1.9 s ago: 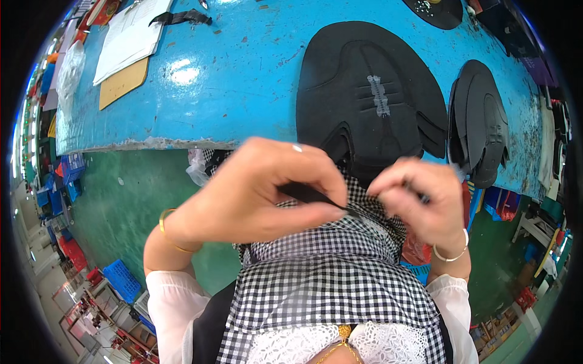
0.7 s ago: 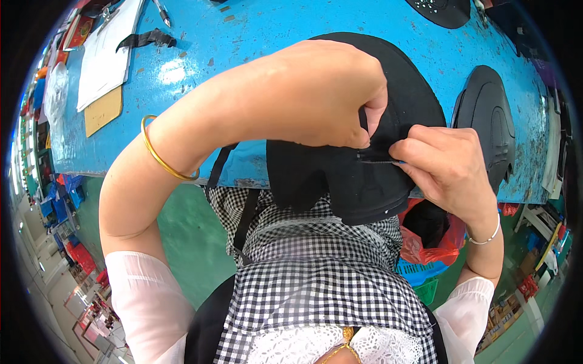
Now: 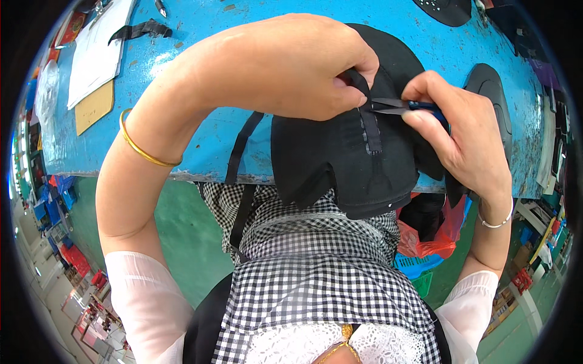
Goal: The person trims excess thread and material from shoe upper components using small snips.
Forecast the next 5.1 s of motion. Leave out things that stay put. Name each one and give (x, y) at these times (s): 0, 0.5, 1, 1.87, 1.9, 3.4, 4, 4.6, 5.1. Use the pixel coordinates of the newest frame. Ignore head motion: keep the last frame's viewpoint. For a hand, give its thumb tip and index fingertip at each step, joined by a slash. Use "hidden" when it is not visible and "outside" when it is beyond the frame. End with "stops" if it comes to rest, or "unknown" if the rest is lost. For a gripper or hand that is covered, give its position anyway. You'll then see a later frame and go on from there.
blue-handled thread snips: (406, 106) (372, 162) (385, 163) (405, 166) (410, 163) hidden (412, 150) (406, 109) (408, 144)
long black fabric tape: (246, 136) (243, 130) (241, 152) (254, 143) (254, 142) hidden (263, 153) (262, 140) (255, 136)
black shoe upper: (360, 123) (360, 123) (497, 108) (486, 110) (486, 110) hidden hidden hidden hidden
black shoe upper: hidden hidden (364, 128) (364, 128) (364, 128) (510, 126) (488, 121) stops
left hand: (346, 99)/(347, 86) (357, 67)/(362, 58) (374, 104)/(368, 91) (351, 107)/(343, 87) (352, 106)/(344, 87) (377, 127)/(370, 115) (363, 109)/(354, 85) (350, 101)/(344, 86) (318, 55)/(322, 56)
right hand: (404, 120)/(418, 107) (382, 158)/(376, 120) (515, 151)/(513, 124) (412, 155)/(421, 148) (412, 155)/(420, 147) (524, 167)/(526, 142) (418, 153)/(424, 146) (407, 119)/(416, 104) (410, 145)/(402, 122)

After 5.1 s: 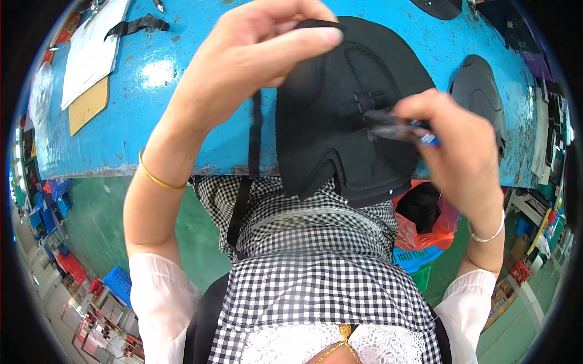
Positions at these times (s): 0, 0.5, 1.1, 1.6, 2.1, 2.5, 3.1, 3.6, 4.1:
blue-handled thread snips: (408, 130) (362, 117) (442, 127) (487, 138) (424, 155) (400, 152) (406, 104) (382, 153) hidden
long black fabric tape: (256, 123) (231, 135) (251, 165) (268, 152) (269, 151) (267, 153) (269, 150) (268, 126) (274, 154)
black shoe upper: (360, 109) (360, 109) (505, 120) (478, 109) (478, 109) (478, 109) (478, 109) (478, 109) hidden
black shoe upper: hidden hidden (367, 118) (367, 118) (367, 118) (367, 118) (367, 118) (367, 118) (490, 101)
left hand: (319, 43)/(323, 44) (243, 20)/(266, 0) (358, 104)/(348, 97) (364, 128)/(359, 123) (367, 134)/(365, 130) (358, 99)/(354, 83) (349, 97)/(346, 88) (344, 45)/(338, 45) (369, 119)/(365, 112)
right hand: (410, 131)/(402, 108) (360, 134)/(366, 105) (522, 156)/(518, 133) (481, 142)/(481, 122) (418, 160)/(423, 150) (404, 148)/(415, 142) (403, 115)/(412, 99) (394, 144)/(389, 124) (514, 142)/(510, 116)

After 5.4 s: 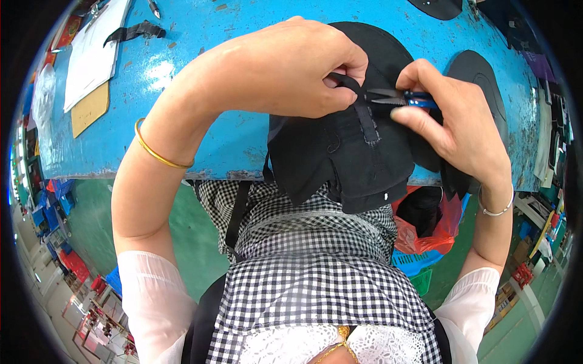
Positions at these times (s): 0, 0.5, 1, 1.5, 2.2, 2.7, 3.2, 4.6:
blue-handled thread snips: (405, 98) (401, 99) (334, 141) (361, 140) (398, 140) (400, 106) (417, 113) hidden
long black fabric tape: (268, 164) (269, 164) (223, 129) (249, 159) (261, 150) (259, 144) (260, 146) (242, 154)
black shoe upper: (355, 118) (355, 118) (355, 118) (507, 127) (481, 99) (481, 99) (481, 99) hidden
black shoe upper: hidden hidden hidden (362, 123) (362, 123) (362, 123) (362, 123) (486, 107)
left hand: (339, 89)/(339, 77) (339, 88)/(334, 75) outside/(306, 2) (357, 128)/(354, 117) (354, 104)/(348, 88) (352, 89)/(343, 71) (347, 67)/(343, 67) (341, 118)/(325, 105)
right hand: (401, 111)/(408, 94) (397, 105)/(412, 95) (359, 150)/(354, 121) (526, 165)/(531, 150) (403, 142)/(410, 133) (393, 112)/(401, 98) (407, 117)/(408, 99) (513, 131)/(507, 101)

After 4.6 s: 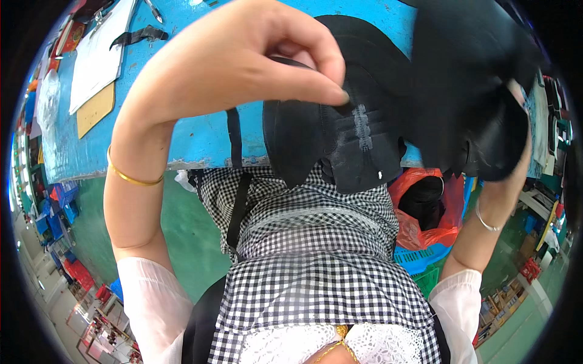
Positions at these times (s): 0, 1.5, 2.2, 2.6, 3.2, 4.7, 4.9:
blue-handled thread snips: hidden (392, 107) (336, 154) (375, 140) (435, 119) (320, 129) (361, 89)
long black fabric tape: (234, 135) (255, 148) (244, 110) (242, 135) (250, 126) (227, 93) (213, 102)
black shoe upper: (346, 109) (346, 109) (346, 109) (497, 99) (461, 77) stops
black shoe upper: hidden hidden hidden (345, 103) (345, 103) (345, 103) (328, 103)
left hand: (324, 96)/(309, 87) (349, 99)/(347, 87) outside/(304, 2) (351, 104)/(342, 97) (349, 100)/(341, 89) outside/(325, 2) (323, 33)/(325, 31)
right hand: (504, 107)/(494, 78) (396, 117)/(404, 102) (355, 154)/(356, 129) (514, 136)/(515, 116) (428, 122)/(430, 109) (344, 131)/(340, 93) (362, 102)/(357, 63)

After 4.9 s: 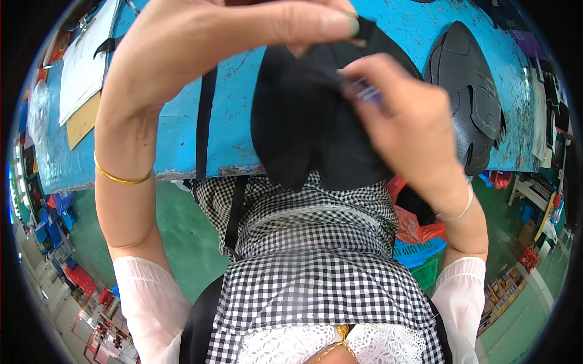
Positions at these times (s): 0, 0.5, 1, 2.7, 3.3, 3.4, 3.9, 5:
blue-handled thread snips: (363, 89) (543, 173) (381, 134) hidden (389, 137) (384, 141) (392, 110) hidden
long black fabric tape: (205, 114) (234, 137) (237, 138) (216, 141) (235, 146) (240, 139) (239, 139) (212, 143)
black shoe upper: (328, 105) (468, 101) (468, 101) hidden hidden hidden hidden hidden
black shoe upper: hidden (346, 114) (346, 114) (501, 110) (470, 96) (470, 96) (470, 96) hidden
black shoe upper: hidden hidden hidden (347, 113) (347, 113) (347, 113) (347, 113) (487, 94)
left hand: (327, 34)/(328, 30) (348, 125)/(343, 118) (342, 92)/(332, 69) (342, 105)/(334, 96) (346, 103)/(337, 78) (347, 98)/(338, 73) (342, 91)/(336, 76) (338, 75)/(325, 59)
right hand: (363, 102)/(359, 61) (536, 159)/(537, 145) (391, 136)/(396, 128) (512, 139)/(515, 115) (399, 140)/(402, 133) (396, 142)/(402, 136) (390, 112)/(399, 101) (518, 140)/(513, 112)

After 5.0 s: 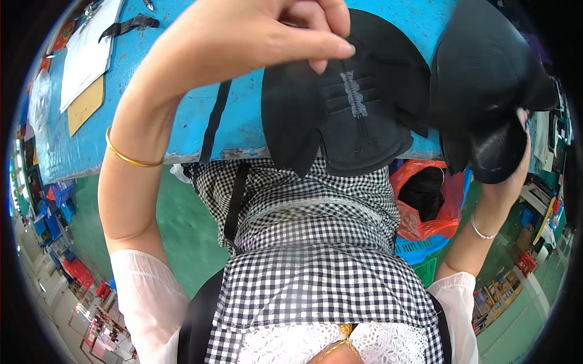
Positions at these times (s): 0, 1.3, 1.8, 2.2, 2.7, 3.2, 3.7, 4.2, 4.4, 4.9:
blue-handled thread snips: hidden (404, 115) (382, 97) (376, 75) (322, 121) (374, 121) (425, 124) (385, 93) (395, 82) (406, 86)
long black fabric tape: (216, 118) (225, 134) (238, 114) (237, 117) (221, 90) (228, 119) (243, 129) (249, 125) (250, 123) (252, 118)
black shoe upper: (490, 86) (471, 77) (471, 77) (471, 77) (471, 77) hidden hidden hidden hidden hidden
black shoe upper: (346, 93) (346, 93) (346, 93) (346, 93) (346, 93) (501, 101) (473, 80) stops
left hand: (345, 54)/(332, 40) (345, 95)/(346, 81) (349, 67)/(323, 65) (337, 66)/(335, 56) outside (351, 93)/(346, 88) (356, 92)/(345, 67) (343, 69)/(339, 54) (344, 60)/(340, 50) (335, 47)/(330, 42)
right hand: (521, 133)/(516, 106) (405, 115)/(409, 105) (386, 105)/(391, 95) (374, 80)/(385, 68) (354, 125)/(346, 96) (520, 132)/(527, 113) (428, 123)/(428, 115) (389, 97)/(394, 86) (387, 89)/(397, 75) (390, 91)/(397, 77)

